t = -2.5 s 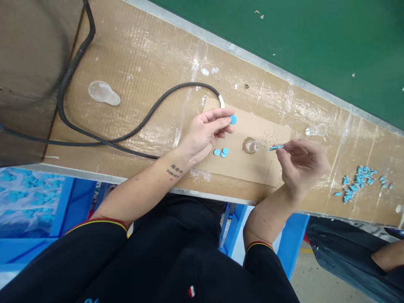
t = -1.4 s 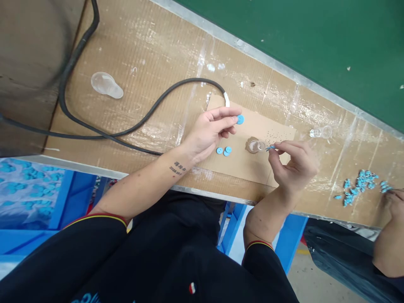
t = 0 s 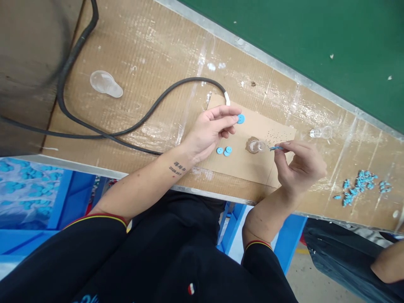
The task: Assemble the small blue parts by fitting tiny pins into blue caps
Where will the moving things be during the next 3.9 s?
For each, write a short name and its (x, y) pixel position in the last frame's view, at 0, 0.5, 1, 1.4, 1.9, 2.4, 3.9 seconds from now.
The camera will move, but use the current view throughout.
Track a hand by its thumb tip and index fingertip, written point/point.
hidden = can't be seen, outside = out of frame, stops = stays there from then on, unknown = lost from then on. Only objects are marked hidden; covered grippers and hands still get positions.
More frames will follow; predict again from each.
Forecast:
round blue cap base: (241, 119) (241, 118) (240, 119) (240, 120) (240, 119) (240, 118) (248, 125)
small blue figurine pin: (276, 148) (269, 146) (266, 142) (266, 142) (268, 142) (300, 144) (316, 146)
left hand: (239, 120)/(239, 114) (240, 119)/(238, 113) (240, 118)/(238, 114) (240, 118)/(238, 114) (240, 118)/(237, 114) (243, 119)/(236, 114) (254, 127)/(245, 120)
right hand: (276, 148)/(278, 148) (271, 147)/(272, 146) (269, 143)/(268, 144) (268, 144)/(267, 143) (271, 144)/(270, 145) (304, 145)/(309, 139) (315, 149)/(324, 151)

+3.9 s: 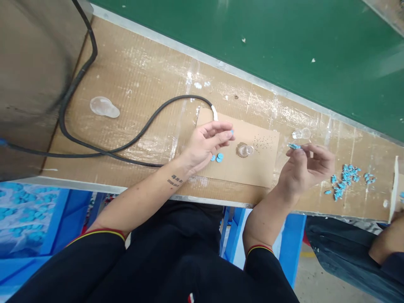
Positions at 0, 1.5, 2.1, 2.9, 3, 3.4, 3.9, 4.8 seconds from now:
round blue cap base: (232, 133) (246, 152) (246, 151) (246, 152) (245, 152) (247, 152) (250, 158) (249, 193)
small blue figurine pin: (295, 146) (250, 157) (249, 157) (251, 157) (250, 159) (251, 158) (253, 160) (254, 185)
left hand: (238, 135)/(230, 129) (253, 154)/(240, 153) (251, 153)/(239, 152) (251, 160)/(243, 155) (250, 160)/(244, 154) (250, 159)/(245, 156) (253, 165)/(247, 163) (249, 204)/(237, 188)
right hand: (294, 149)/(302, 150) (249, 160)/(251, 162) (246, 159)/(251, 161) (248, 164)/(251, 171) (246, 166)/(249, 172) (247, 166)/(247, 172) (250, 162)/(254, 162) (261, 190)/(252, 174)

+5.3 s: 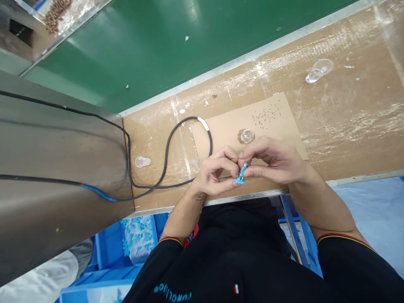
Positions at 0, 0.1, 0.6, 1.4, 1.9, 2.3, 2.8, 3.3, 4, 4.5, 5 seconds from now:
round blue cap base: (240, 181) (238, 180) (234, 173) (238, 172) (238, 167) (240, 170) (239, 170) (239, 171) (238, 174) (233, 173) (238, 167)
small blue figurine pin: (242, 171) (242, 170) (235, 162) (235, 162) (235, 156) (236, 159) (236, 161) (236, 162) (236, 165) (230, 164) (238, 156)
left hand: (243, 196)/(234, 181) (241, 193)/(233, 179) (238, 180)/(230, 175) (241, 178)/(233, 174) (240, 173)/(236, 168) (244, 179)/(235, 166) (244, 180)/(230, 151) (243, 179)/(229, 152) (243, 186)/(228, 155) (241, 181)/(227, 154) (240, 175)/(232, 169)
right hand: (244, 174)/(239, 164) (243, 172)/(239, 161) (233, 174)/(233, 176) (238, 169)/(236, 172) (237, 171)/(236, 167) (239, 172)/(240, 170) (241, 172)/(242, 171) (236, 172)/(248, 175) (240, 176)/(238, 173) (237, 175)/(228, 157) (238, 167)/(239, 158)

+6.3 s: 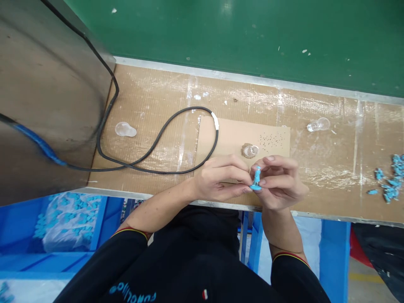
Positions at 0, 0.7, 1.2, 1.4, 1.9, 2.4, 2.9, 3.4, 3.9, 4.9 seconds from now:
round blue cap base: (256, 187) (255, 189) (257, 191) (257, 191) (257, 193) (258, 197) (258, 197) (259, 191) (253, 187) (262, 215)
small blue figurine pin: (257, 176) (255, 179) (261, 180) (260, 180) (262, 182) (264, 187) (263, 186) (261, 180) (255, 178) (265, 214)
left hand: (255, 196)/(251, 187) (254, 196)/(252, 190) (256, 198)/(254, 191) (256, 199)/(253, 191) (255, 197)/(254, 193) (255, 198)/(253, 196) (256, 200)/(254, 197) (258, 196)/(253, 190) (256, 194)/(268, 170) (242, 205)/(251, 222)
right hand: (248, 184)/(254, 187) (250, 186)/(252, 189) (250, 191)/(293, 182) (250, 188)/(292, 183) (252, 194)/(254, 192) (254, 197)/(253, 195) (257, 197)/(255, 194) (259, 193)/(256, 189) (257, 188)/(250, 183) (275, 228)/(271, 219)

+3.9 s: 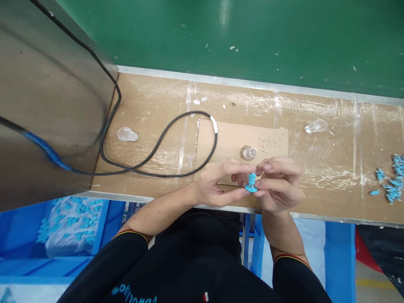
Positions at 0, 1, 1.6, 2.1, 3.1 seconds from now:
round blue cap base: (251, 189) (261, 216) hidden hidden hidden
small blue figurine pin: (252, 179) (264, 216) hidden hidden hidden
left hand: (254, 195)/(263, 171) (242, 207)/(251, 224) (253, 216)/(261, 219) (254, 218)/(259, 216) (254, 218)/(258, 216)
right hand: (255, 189)/(248, 184) (274, 229)/(270, 221) (328, 224)/(327, 225) unknown

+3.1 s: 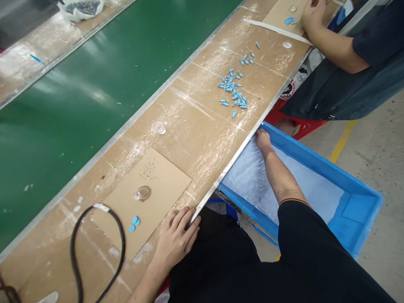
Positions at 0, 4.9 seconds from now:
left hand: (196, 226)/(199, 219) (208, 229)/(209, 221)

